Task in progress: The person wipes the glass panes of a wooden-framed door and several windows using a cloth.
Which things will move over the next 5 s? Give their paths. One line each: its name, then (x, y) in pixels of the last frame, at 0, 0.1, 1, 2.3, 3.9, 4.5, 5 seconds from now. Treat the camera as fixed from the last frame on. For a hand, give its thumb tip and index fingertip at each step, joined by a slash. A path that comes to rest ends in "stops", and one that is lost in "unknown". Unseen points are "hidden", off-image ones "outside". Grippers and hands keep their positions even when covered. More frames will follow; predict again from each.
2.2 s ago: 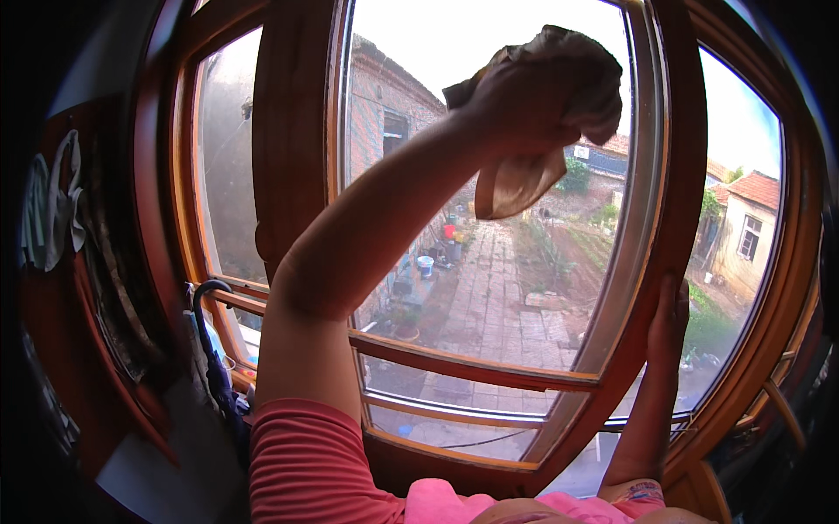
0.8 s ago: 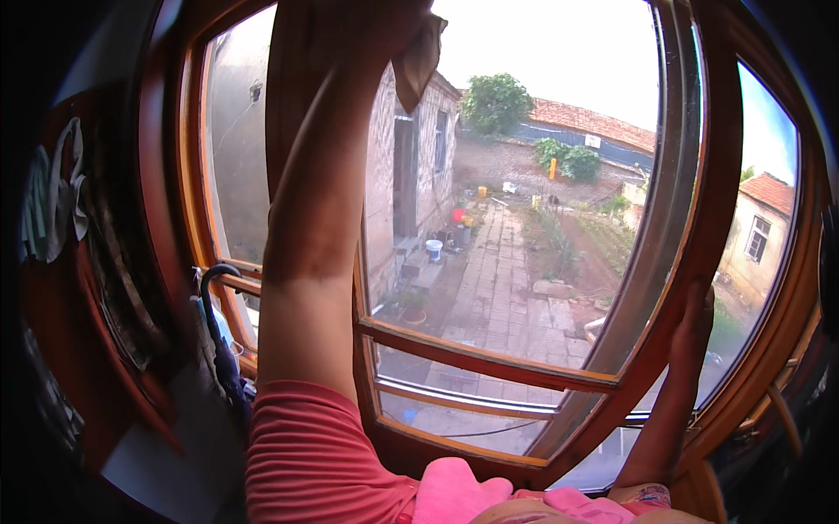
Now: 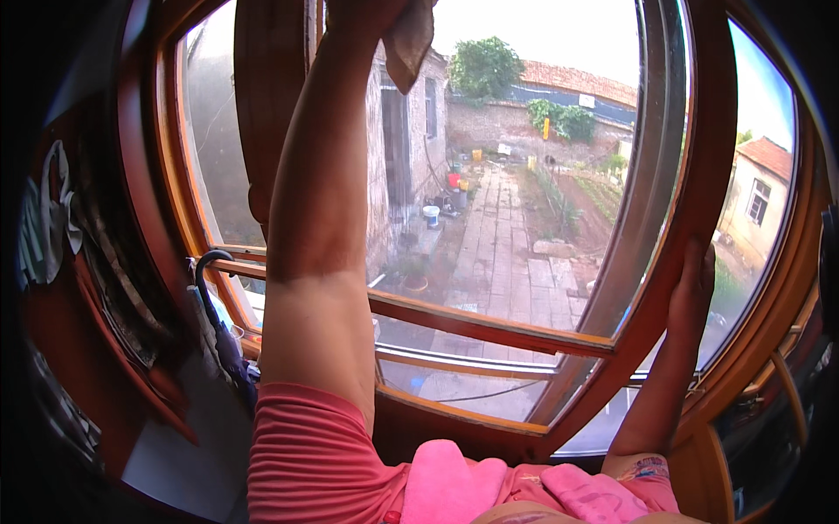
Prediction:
beige cleaning cloth: (406, 33) (449, 71) (521, 232) (588, 51) (612, 37) (636, 58) (623, 34)
wooden-framed glass door: (498, 246) (502, 246) hidden (499, 240) (531, 245) stops
left hand: outside (472, 10)/outside (528, 236)/(561, 204) (610, 67)/(631, 31) (675, 11)/outside (690, 82)/(703, 72) unknown

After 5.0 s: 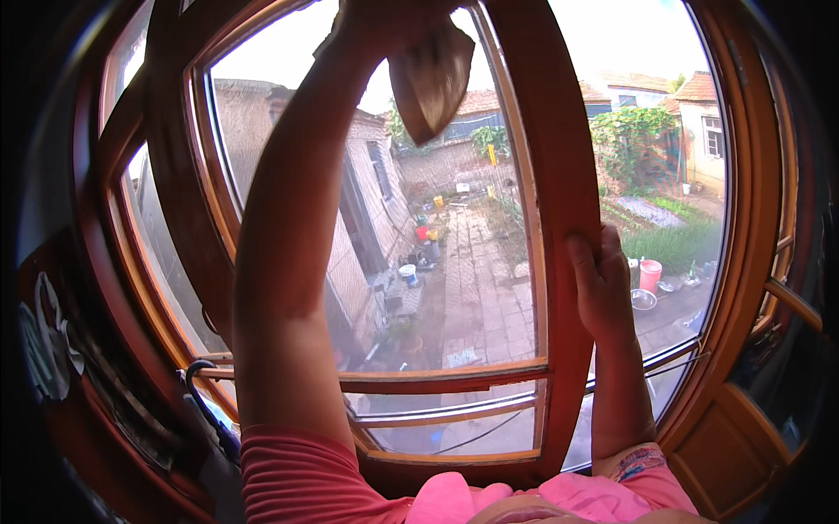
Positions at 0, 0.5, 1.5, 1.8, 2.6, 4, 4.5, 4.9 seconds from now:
beige cleaning cloth: (427, 59) (388, 68) (235, 109) (240, 154) (254, 169) (222, 151) (274, 247) (248, 151)
left hand: outside (429, 27)/(436, 15) (236, 56)/(223, 35) (253, 140)/(245, 126) (243, 114)/(237, 101) (198, 116)/(198, 114) (295, 247)/(280, 223) (234, 114)/(231, 96)
right hand: (573, 237)/(581, 226) (584, 228)/(583, 223) (588, 227)/(586, 219) (597, 225)/(596, 215) (608, 225)/(607, 213) (611, 225)/(616, 215) stops

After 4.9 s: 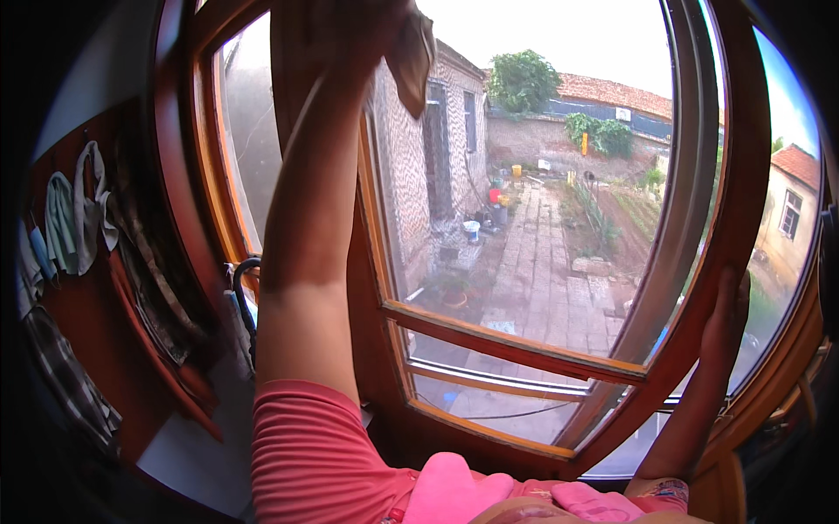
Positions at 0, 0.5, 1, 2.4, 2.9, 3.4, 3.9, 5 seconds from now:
beige cleaning cloth: (406, 46) (402, 246) (451, 109) (534, 173) (589, 303) (597, 239) (614, 197) (614, 328)
wooden-framed glass door: (522, 265) (515, 274) (530, 274) (559, 286) (563, 283) (570, 288) (575, 292) (586, 315)
left hand: (402, 2)/outside (428, 265)/(395, 223) (465, 26)/outside (549, 144)/(552, 102) (594, 315)/(622, 299) (604, 247)/(632, 217) (647, 145)/(664, 77) (613, 362)/(637, 330)
right hand: (734, 268)/(731, 257) (731, 261)/(727, 252) (727, 260)/(721, 250) (722, 261)/(712, 249) (715, 256)/(707, 252) (717, 260)/(709, 255) (716, 262)/(709, 254) (723, 246)/(707, 240)

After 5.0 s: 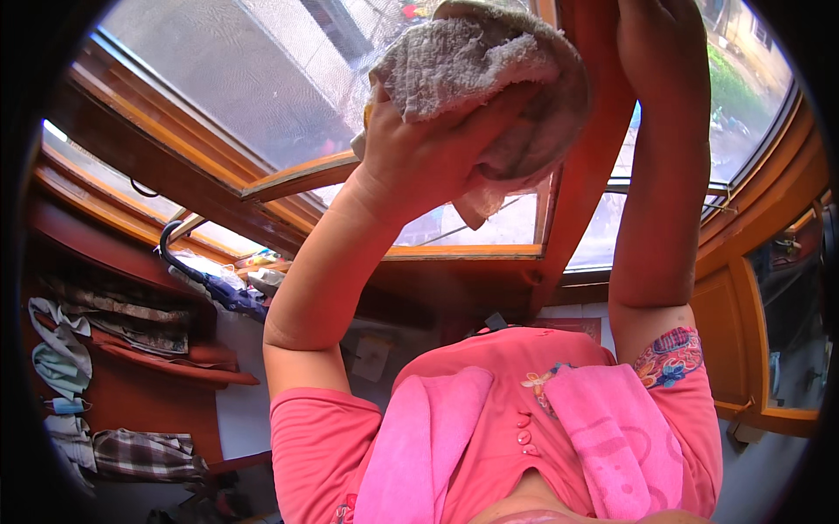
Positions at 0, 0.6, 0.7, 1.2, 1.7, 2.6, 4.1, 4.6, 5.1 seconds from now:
beige cleaning cloth: (482, 94) (390, 102) (479, 117) (333, 186) (432, 160) (408, 163) (303, 133) (320, 154) (303, 75)
wooden-framed glass door: (400, 94) (385, 98) (376, 99) (382, 95) (375, 92) (376, 89) (372, 84) (371, 78) (368, 72)
left hand: (507, 143)/(519, 88) (437, 127)/(419, 83) (511, 152)/(528, 112) (365, 185)/(324, 160) (462, 188)/(448, 151) (438, 183)/(417, 150) (324, 124)/(291, 109) (336, 136)/(290, 130) (339, 53)/(304, 36)

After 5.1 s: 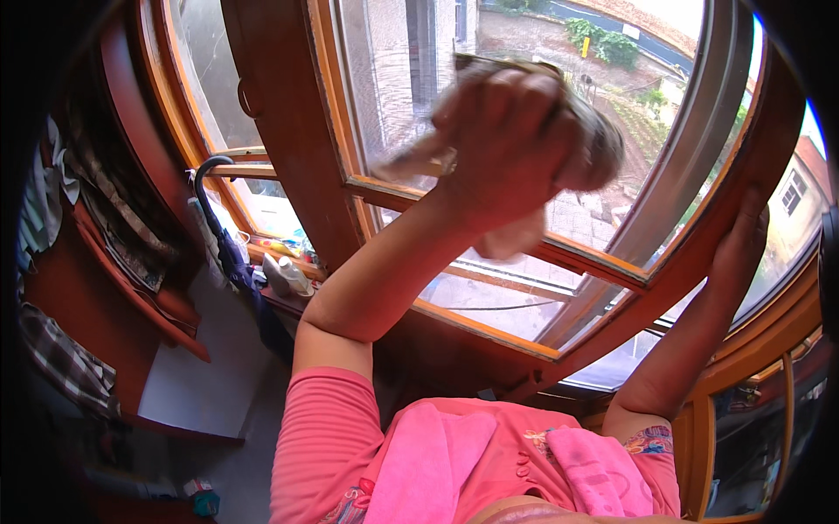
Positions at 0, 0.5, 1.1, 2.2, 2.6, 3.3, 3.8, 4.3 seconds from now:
beige cleaning cloth: (531, 138) (480, 56) (538, 48) (635, 96) (636, 172) (606, 229) (409, 181) (400, 147)
wooden-framed glass door: (518, 151) (534, 158) (548, 147) (581, 149) (593, 172) (530, 163) (512, 155) (515, 149)
left hand: (565, 144)/(562, 114) (540, 49)/(525, 32) (579, 5)/outside (674, 95)/(677, 64) (659, 182)/(683, 147) (622, 256)/(640, 232) (439, 176)/(429, 156) (439, 139)/(419, 112)
right hand: (757, 186)/(745, 180) (749, 181)/(737, 175) (732, 159)/(716, 157) (717, 150)/(708, 152) (728, 154)/(715, 152) (723, 152)/(718, 147) (737, 154)/(730, 150) (742, 159)/(734, 157)

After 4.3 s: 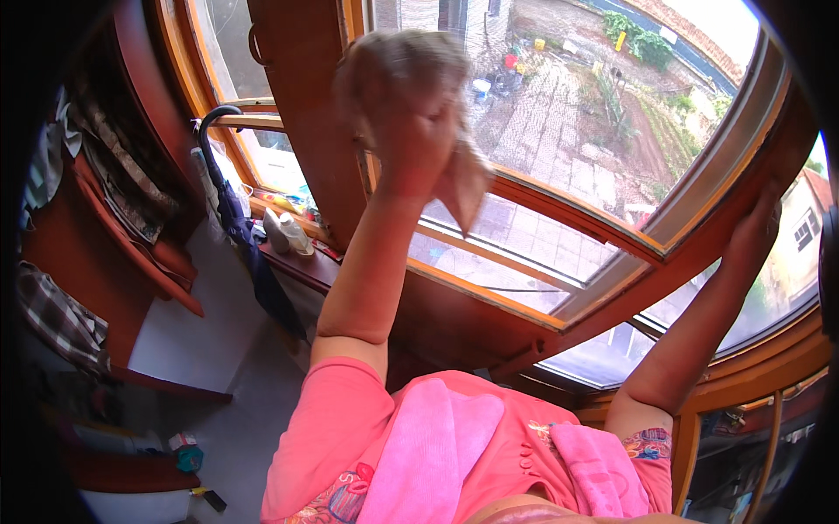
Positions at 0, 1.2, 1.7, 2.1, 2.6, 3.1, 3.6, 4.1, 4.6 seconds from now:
beige cleaning cloth: (417, 105) outside (416, 2) (432, 50) outside hidden hidden hidden hidden
wooden-framed glass door: (540, 124) (532, 112) (536, 107) (545, 103) (536, 99) (564, 105) (554, 95) (561, 94) (564, 88)
left hand: (460, 101)/(442, 70) outside (454, 4)/outside (478, 60)/(485, 11) unknown
right hand: (774, 181)/(764, 177) (777, 190)/(767, 180) (771, 187)/(762, 178) (772, 193)/(762, 180) (768, 191)/(761, 179) (768, 196)/(759, 184) (751, 174)/(740, 169) (754, 177)/(746, 172) (751, 170)/(743, 165)

